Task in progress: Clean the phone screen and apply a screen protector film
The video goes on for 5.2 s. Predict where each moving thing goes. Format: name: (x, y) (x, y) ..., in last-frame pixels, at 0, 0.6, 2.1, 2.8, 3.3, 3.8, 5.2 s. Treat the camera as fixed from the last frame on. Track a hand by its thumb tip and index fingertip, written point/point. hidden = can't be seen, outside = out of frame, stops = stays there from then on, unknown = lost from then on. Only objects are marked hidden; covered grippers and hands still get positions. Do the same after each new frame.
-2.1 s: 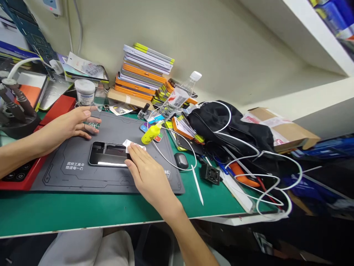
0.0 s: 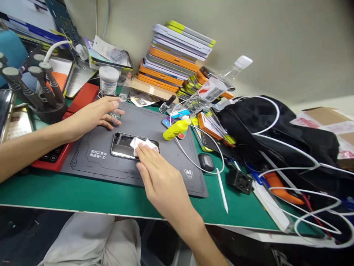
white cleaning cloth: (142, 145) (132, 150) (133, 132) (147, 143) (157, 140) (189, 156) (197, 158)
clear screen protector: (124, 91) (124, 94) (118, 83) (127, 91) (134, 91) (141, 127) (142, 144)
left hand: (123, 102)/(121, 102) (120, 103)/(122, 102) (116, 95)/(121, 95) (123, 108)/(124, 97) (124, 114)/(126, 99) (129, 141)/(141, 122) (127, 154)/(143, 143)
right hand: (139, 164)/(133, 147) (130, 169)/(124, 151) (125, 150)/(125, 137) (145, 160)/(141, 144) (150, 157)/(148, 143) (202, 153)/(186, 147) (161, 159)/(162, 134)

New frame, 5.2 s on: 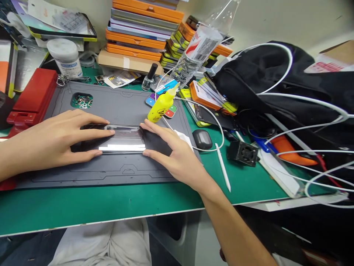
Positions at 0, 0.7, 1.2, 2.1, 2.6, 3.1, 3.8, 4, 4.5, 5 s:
left hand: (99, 153)/(118, 136) (99, 152)/(119, 135) (99, 153)/(120, 135) (96, 155)/(114, 135) (97, 154)/(112, 135) stops
right hand: (144, 150)/(140, 120) (142, 151)/(138, 124) (143, 150)/(139, 124) (142, 149)/(136, 139) (140, 149)/(134, 139) stops

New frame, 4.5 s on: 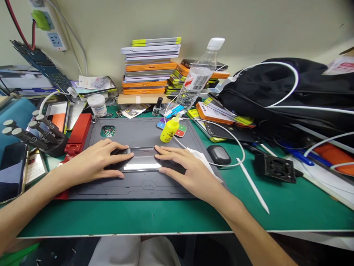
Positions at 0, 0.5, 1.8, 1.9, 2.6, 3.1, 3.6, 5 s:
small yellow bottle: (170, 129) (170, 129) (170, 129) (170, 129) (170, 129) (170, 129) (147, 128) (163, 127)
left hand: (123, 174)/(134, 156) (124, 172)/(133, 156) (120, 174)/(130, 140) (118, 175)/(129, 140) (119, 175)/(128, 136) (121, 174)/(126, 135) (120, 173)/(127, 135) (125, 174)/(128, 144)
right hand: (160, 167)/(153, 159) (159, 167)/(153, 159) (153, 176)/(149, 160) (153, 176)/(148, 159) (138, 181)/(135, 161) (114, 188)/(113, 165) (146, 132)/(146, 122) (160, 138)/(160, 124)

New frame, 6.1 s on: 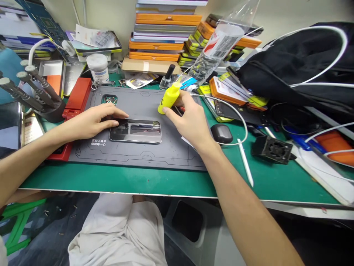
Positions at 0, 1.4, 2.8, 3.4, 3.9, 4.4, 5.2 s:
white cleaning cloth: (186, 140) (186, 140) (191, 135) (158, 127) (157, 126) (148, 125) (157, 125)
left hand: (119, 123)/(127, 118) (120, 131)/(128, 113) (120, 119)/(128, 117) (122, 122)/(129, 118) stops
right hand: (163, 112)/(166, 95) (164, 111)/(165, 94) (187, 140)/(188, 137) (160, 133)/(153, 134) (160, 132)/(151, 134) (147, 129)/(143, 132) (157, 129)/(151, 131)

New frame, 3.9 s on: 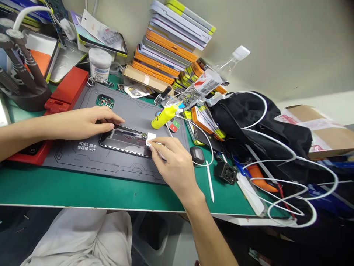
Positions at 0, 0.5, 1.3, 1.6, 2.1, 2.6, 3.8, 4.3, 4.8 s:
white cleaning cloth: (151, 139) (143, 136) (150, 137) (153, 138) (153, 137) (146, 136) (133, 127) (141, 131) (151, 145)
left hand: (119, 128)/(124, 124) (118, 128)/(124, 124) (117, 129)/(124, 126) (116, 129)/(125, 126) (117, 129)/(124, 126) (115, 129)/(124, 126) (107, 109)/(116, 109) (107, 111)/(116, 112) (107, 115)/(119, 115)
right hand: (154, 146)/(145, 146) (143, 140)/(137, 142) (151, 142)/(144, 143) (154, 143)/(146, 143) (152, 142)/(145, 142) (146, 141)/(140, 141) (135, 136)/(129, 136) (143, 138)/(135, 138) (154, 154)/(144, 150)

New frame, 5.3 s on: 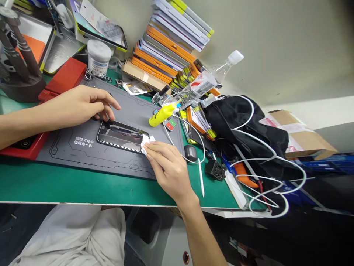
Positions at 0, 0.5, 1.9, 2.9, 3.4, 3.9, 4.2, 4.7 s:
white cleaning cloth: (147, 143) (147, 145) (136, 141) (129, 142) (128, 139) (134, 127) (159, 135) (164, 136)
left hand: (107, 110)/(118, 111) (109, 109)/(118, 112) (104, 108)/(114, 114) (105, 110)/(115, 114) (103, 107)/(112, 109) (105, 115)/(115, 115) (108, 120)/(118, 118) (108, 137)/(125, 134)
right hand: (151, 155)/(138, 150) (150, 155)/(140, 153) (137, 151)/(128, 147) (133, 154)/(125, 151) (132, 151)/(123, 148) (139, 134)/(129, 133) (166, 138)/(160, 140) (175, 129)/(171, 124)

